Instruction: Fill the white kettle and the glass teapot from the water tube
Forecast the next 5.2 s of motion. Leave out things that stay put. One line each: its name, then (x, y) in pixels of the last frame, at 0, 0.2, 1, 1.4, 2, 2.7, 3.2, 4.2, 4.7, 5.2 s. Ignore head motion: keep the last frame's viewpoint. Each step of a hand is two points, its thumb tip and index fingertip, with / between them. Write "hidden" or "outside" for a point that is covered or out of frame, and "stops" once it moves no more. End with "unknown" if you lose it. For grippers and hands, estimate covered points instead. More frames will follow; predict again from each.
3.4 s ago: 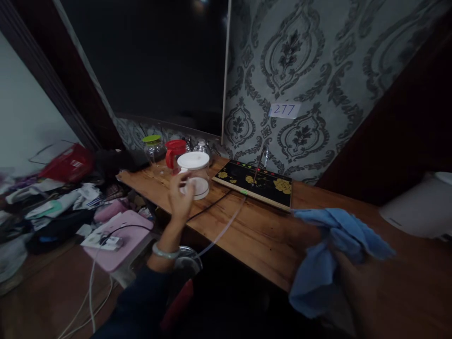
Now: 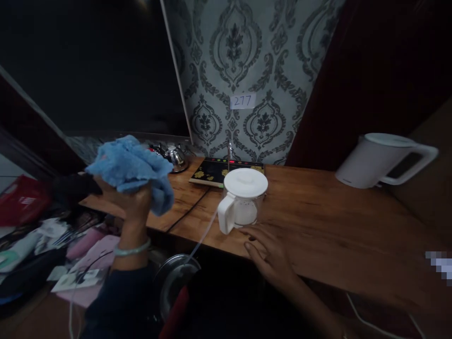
glass teapot with white handle: (244, 202) (244, 202) (249, 205) (262, 214) (246, 205) stops
round white teapot lid: (246, 182) (246, 182) (249, 186) (263, 194) (246, 185) (250, 180) (254, 175) (131, 204) (140, 206) (149, 199)
blue cloth: (133, 169) (161, 180) (164, 190) stops
left hand: (152, 172)/(125, 163) (174, 178)/(153, 162) (241, 228)/(246, 229) (234, 206)/(235, 207) (228, 202)/(224, 192) unknown
right hand: (248, 242)/(239, 232) (249, 235)/(242, 225) (242, 230)/(242, 218) (287, 217)/(288, 209) (267, 189)/(267, 191) (268, 198)/(261, 199) (267, 199)/(262, 200) (268, 201)/(265, 206) stops

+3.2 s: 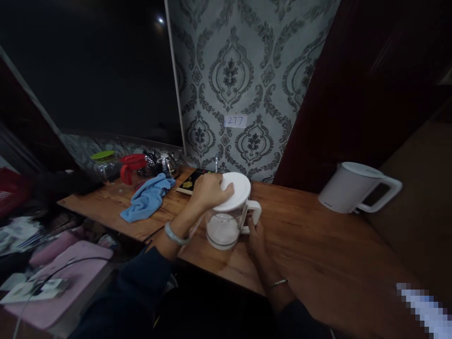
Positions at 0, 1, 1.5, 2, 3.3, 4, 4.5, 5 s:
glass teapot with white handle: (226, 222) (226, 222) (225, 223) (225, 222) (224, 217) (218, 210) stops
round white teapot lid: (232, 191) (111, 210) (121, 212) (132, 206) (130, 203) stops
left hand: (229, 185)/(220, 191) (113, 206)/(103, 209) (128, 208)/(122, 210) (140, 200)/(131, 201) (210, 228)/(207, 207) (211, 224)/(200, 204) (213, 234)/(200, 216) (213, 236)/(200, 217)
right hand: (248, 216)/(245, 216) (249, 218)/(248, 223) (248, 218)/(248, 222) (248, 218)/(248, 222) (249, 215)/(245, 219) (241, 218)/(239, 217) stops

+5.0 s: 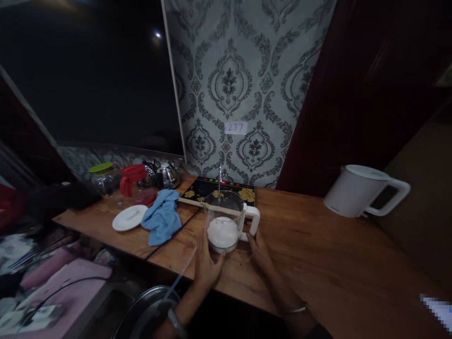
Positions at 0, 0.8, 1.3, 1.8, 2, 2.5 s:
left hand: (219, 250)/(205, 229) (219, 248)/(207, 227) (217, 246)/(209, 229) (217, 248)/(209, 230) (216, 249)/(209, 231) (192, 196)/(197, 185)
right hand: (247, 231)/(246, 221) (248, 234)/(247, 230) (247, 234)/(248, 238) (246, 234)/(247, 236) (245, 234)/(246, 238) (252, 247)/(246, 233)

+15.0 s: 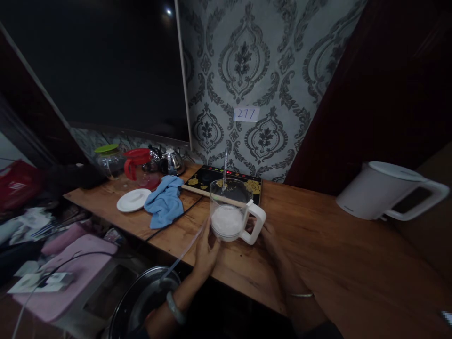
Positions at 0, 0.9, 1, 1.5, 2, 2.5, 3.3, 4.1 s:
right hand: (252, 221)/(246, 222) (251, 223)/(248, 226) (251, 223)/(249, 227) (252, 222)/(248, 226) (253, 223)/(248, 221) (253, 223)/(248, 221) (252, 223)/(251, 230) (252, 223)/(251, 229)

